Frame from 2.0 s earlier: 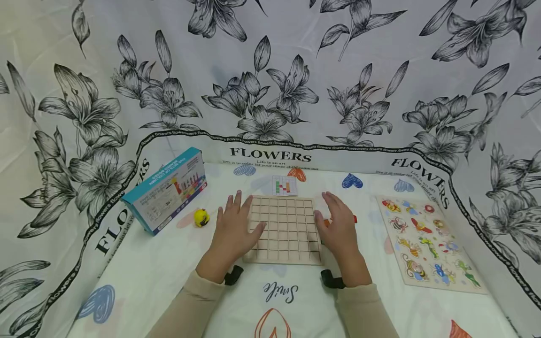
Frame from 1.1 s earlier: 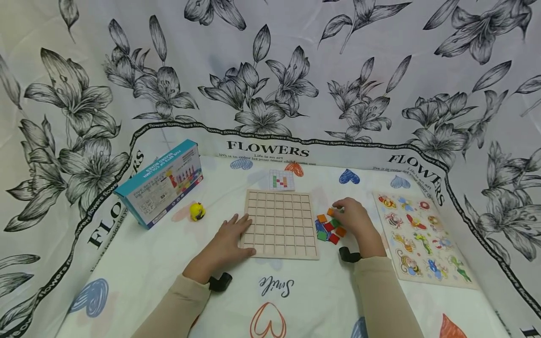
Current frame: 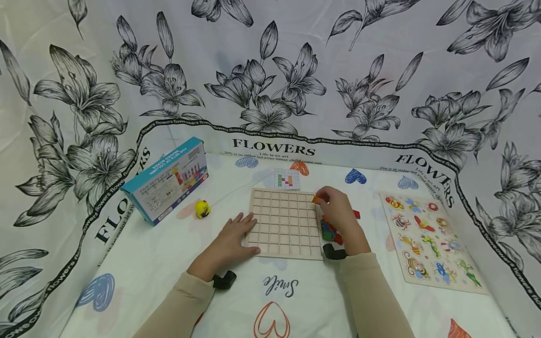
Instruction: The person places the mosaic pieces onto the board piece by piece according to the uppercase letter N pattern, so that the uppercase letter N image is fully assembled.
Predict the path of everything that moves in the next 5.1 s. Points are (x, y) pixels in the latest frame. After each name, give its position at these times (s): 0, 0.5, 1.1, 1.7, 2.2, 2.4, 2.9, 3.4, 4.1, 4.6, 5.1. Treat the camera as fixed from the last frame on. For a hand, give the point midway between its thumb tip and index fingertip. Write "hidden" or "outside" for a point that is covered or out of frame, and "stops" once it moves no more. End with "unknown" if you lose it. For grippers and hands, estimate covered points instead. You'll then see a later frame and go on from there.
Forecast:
orange square tile: (316, 199) (295, 207) (293, 212) stops
orange square tile: hidden hidden hidden hidden (326, 218) (326, 219) (327, 218) (327, 213) (295, 218) stops
right hand: (312, 199) (289, 206) (287, 211) (305, 204) (324, 214) (321, 216) (322, 218) (321, 214) (290, 216) (289, 220) (289, 222)

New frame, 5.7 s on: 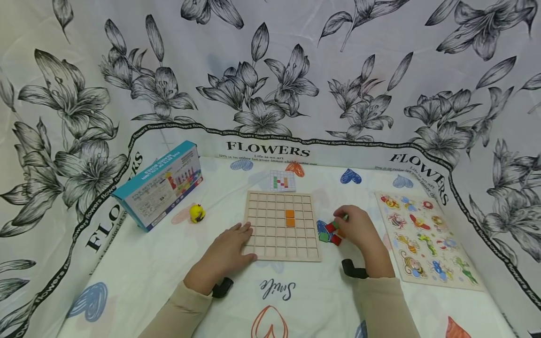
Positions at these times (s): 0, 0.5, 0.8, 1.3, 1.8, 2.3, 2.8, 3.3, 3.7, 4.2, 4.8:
orange square tile: (342, 233) (342, 233) (342, 232) (343, 229) (295, 227) (290, 230) stops
right hand: (328, 219) (338, 234) (336, 234) (338, 230) (292, 227) (285, 230) (284, 232) (302, 219) (329, 226) (321, 238) (331, 240)

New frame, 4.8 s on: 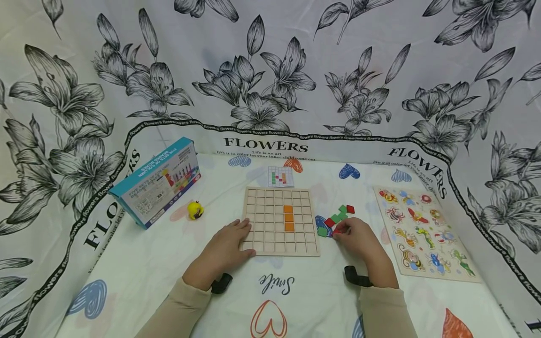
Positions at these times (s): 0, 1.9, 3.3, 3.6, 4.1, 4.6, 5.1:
red square tile: (337, 232) (289, 237) stops
green square tile: (322, 232) hidden (322, 231) (322, 229) (289, 226) (279, 224) (279, 228)
right hand: (330, 235) (282, 238) (315, 234) (317, 230) (285, 224) (273, 223) (271, 227)

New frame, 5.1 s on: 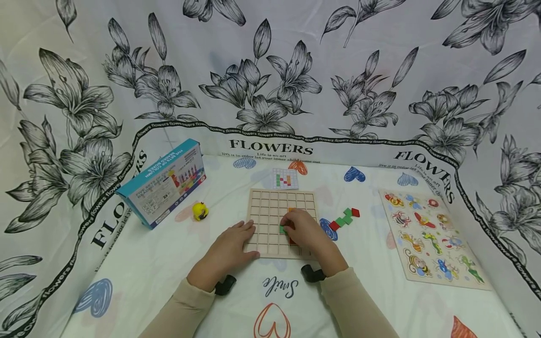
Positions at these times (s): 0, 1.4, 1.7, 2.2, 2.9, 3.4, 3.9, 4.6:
red square tile: (334, 225) (334, 225) (334, 225) (334, 225) (333, 226) (331, 222) (283, 225) (283, 229)
green square tile: (283, 230) (283, 228) (294, 222) (338, 237) stops
right hand: (275, 229) (275, 231) (289, 221) (334, 236) (328, 226) (322, 224) (278, 223) (275, 230)

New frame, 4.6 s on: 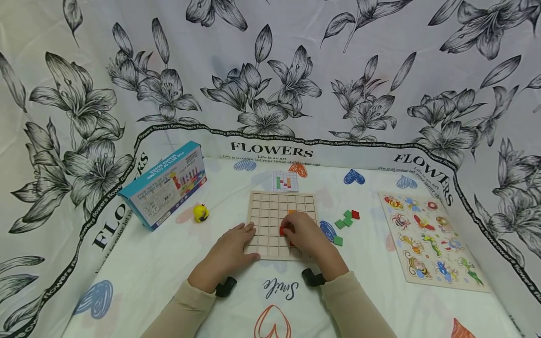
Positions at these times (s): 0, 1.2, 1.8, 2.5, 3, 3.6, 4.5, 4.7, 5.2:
red square tile: (355, 215) (355, 214) (356, 209) (273, 215) (274, 221) stops
right hand: (275, 232) (352, 212) (352, 210) (269, 214) (268, 220) (268, 221) (343, 214) (342, 215) (344, 210)

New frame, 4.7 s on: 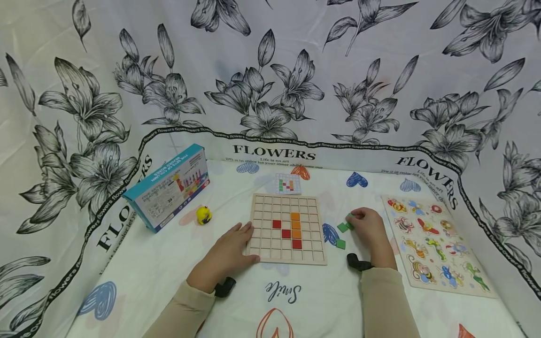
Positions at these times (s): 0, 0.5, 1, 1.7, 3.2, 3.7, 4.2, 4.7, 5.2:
green square tile: (350, 218) (351, 216) (276, 207) (267, 215) stops
green square tile: (350, 225) (350, 225) (350, 225) (350, 225) (350, 226) (356, 226) (303, 215) (267, 219) (267, 224)
right hand: (345, 218) (347, 213) (272, 206) (261, 215) (345, 226) (351, 227) (298, 214) (260, 216) (260, 223)

